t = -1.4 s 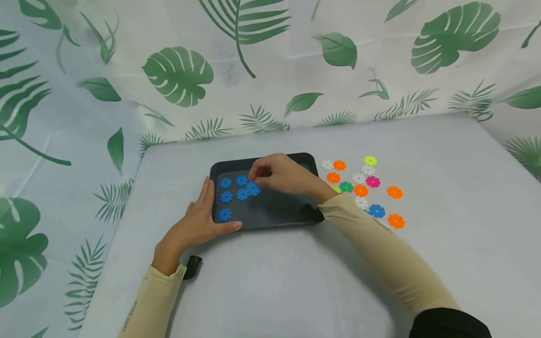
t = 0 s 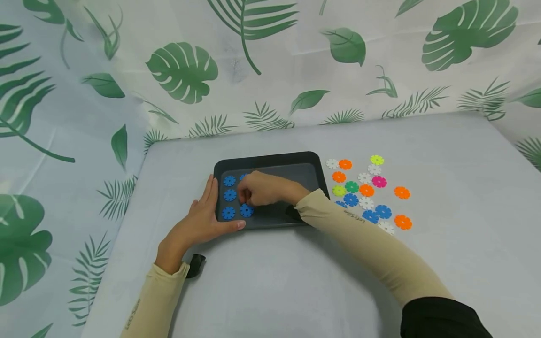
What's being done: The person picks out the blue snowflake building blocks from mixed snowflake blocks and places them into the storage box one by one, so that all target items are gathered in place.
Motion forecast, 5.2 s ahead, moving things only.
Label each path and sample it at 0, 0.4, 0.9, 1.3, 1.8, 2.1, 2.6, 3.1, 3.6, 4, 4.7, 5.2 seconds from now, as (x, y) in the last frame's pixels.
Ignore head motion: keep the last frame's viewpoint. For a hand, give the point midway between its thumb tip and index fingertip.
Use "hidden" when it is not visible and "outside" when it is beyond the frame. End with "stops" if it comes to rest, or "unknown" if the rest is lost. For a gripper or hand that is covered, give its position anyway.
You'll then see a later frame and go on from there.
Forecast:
blue snowflake block: (351, 200) (351, 200) (351, 200) (351, 200) (351, 200) (351, 200) (351, 200) (352, 200) (353, 200) (351, 195) (335, 180) (314, 174)
right hand: (256, 202) (257, 203) (265, 192) (291, 177) (327, 173) (344, 179) (357, 196) (358, 203) (363, 197) (363, 189) (346, 175) (326, 169)

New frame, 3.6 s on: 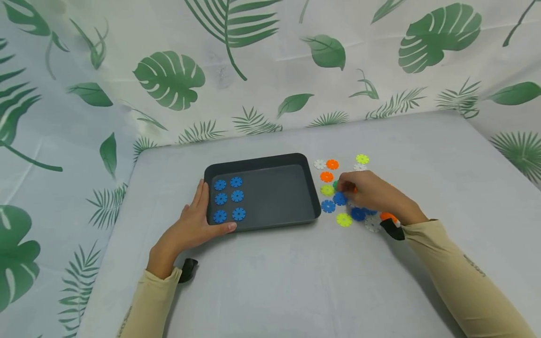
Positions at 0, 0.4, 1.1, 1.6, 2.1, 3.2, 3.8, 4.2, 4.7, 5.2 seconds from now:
blue snowflake block: (340, 198) (337, 193) (321, 179) (301, 174) (284, 171) (254, 169) (251, 175) (253, 178) stops
right hand: (349, 194) (349, 187) (332, 174) (312, 169) (295, 165) (267, 164) (263, 170) stops

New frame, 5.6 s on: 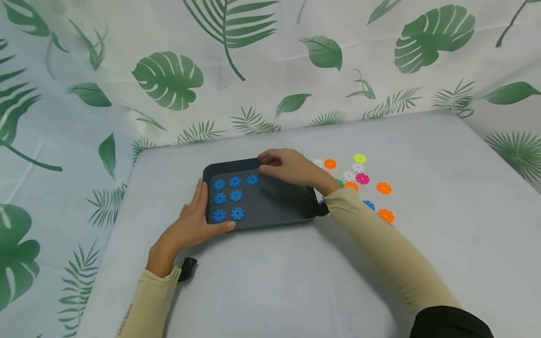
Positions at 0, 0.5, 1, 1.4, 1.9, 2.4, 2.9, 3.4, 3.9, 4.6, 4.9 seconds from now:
blue snowflake block: (322, 202) (322, 202) (322, 202) (322, 202) (322, 202) (327, 204) (329, 202) (324, 190) (308, 182) (289, 177) (281, 175)
right hand: (269, 164) (302, 162) (329, 169) (336, 181) (335, 199) (335, 206) (339, 197) (336, 186) (319, 177) (301, 172) (292, 170)

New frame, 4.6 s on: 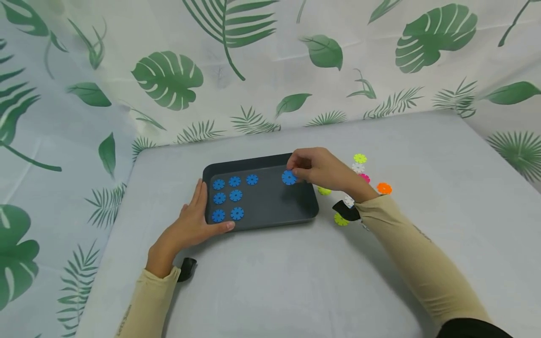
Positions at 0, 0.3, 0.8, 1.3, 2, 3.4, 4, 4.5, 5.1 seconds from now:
blue snowflake block: (289, 177) (280, 176) (263, 173) (254, 177) (255, 189) (254, 194) stops
right hand: (301, 173) (292, 170) (276, 167) (266, 172) (265, 182) (265, 183) (277, 170) (305, 168) (339, 179)

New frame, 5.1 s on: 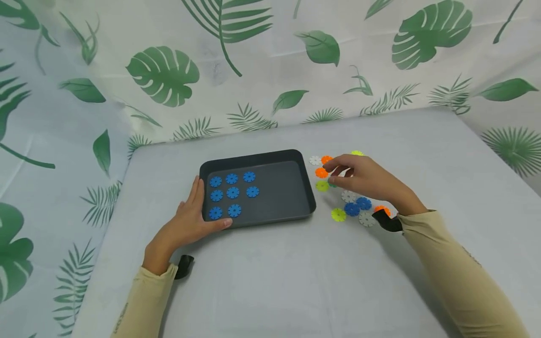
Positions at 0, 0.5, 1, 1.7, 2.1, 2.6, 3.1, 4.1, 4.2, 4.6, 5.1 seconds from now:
blue snowflake block: (363, 204) (363, 204) (363, 204) (365, 202) (365, 201) (361, 193) (344, 186) (297, 183) (292, 183) (277, 184) (264, 186)
right hand: (336, 176) (358, 186) (369, 199) (369, 204) (371, 198) (368, 188) (352, 182) (307, 178) (303, 178) (288, 179) (273, 182)

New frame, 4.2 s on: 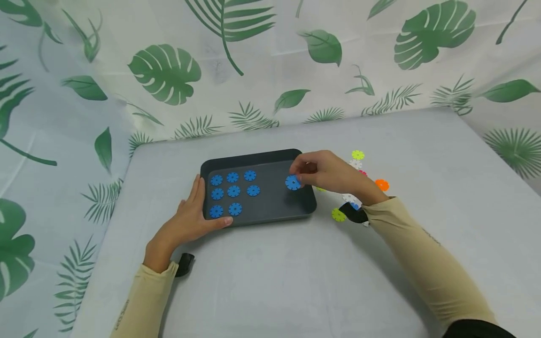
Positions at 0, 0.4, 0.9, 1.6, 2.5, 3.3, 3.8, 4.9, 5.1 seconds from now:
blue snowflake block: (293, 182) (278, 183) (265, 186) (254, 193) (255, 204) stops
right hand: (304, 178) (289, 179) (274, 181) (263, 188) (263, 199) (264, 201) (262, 200) (289, 175) (300, 176)

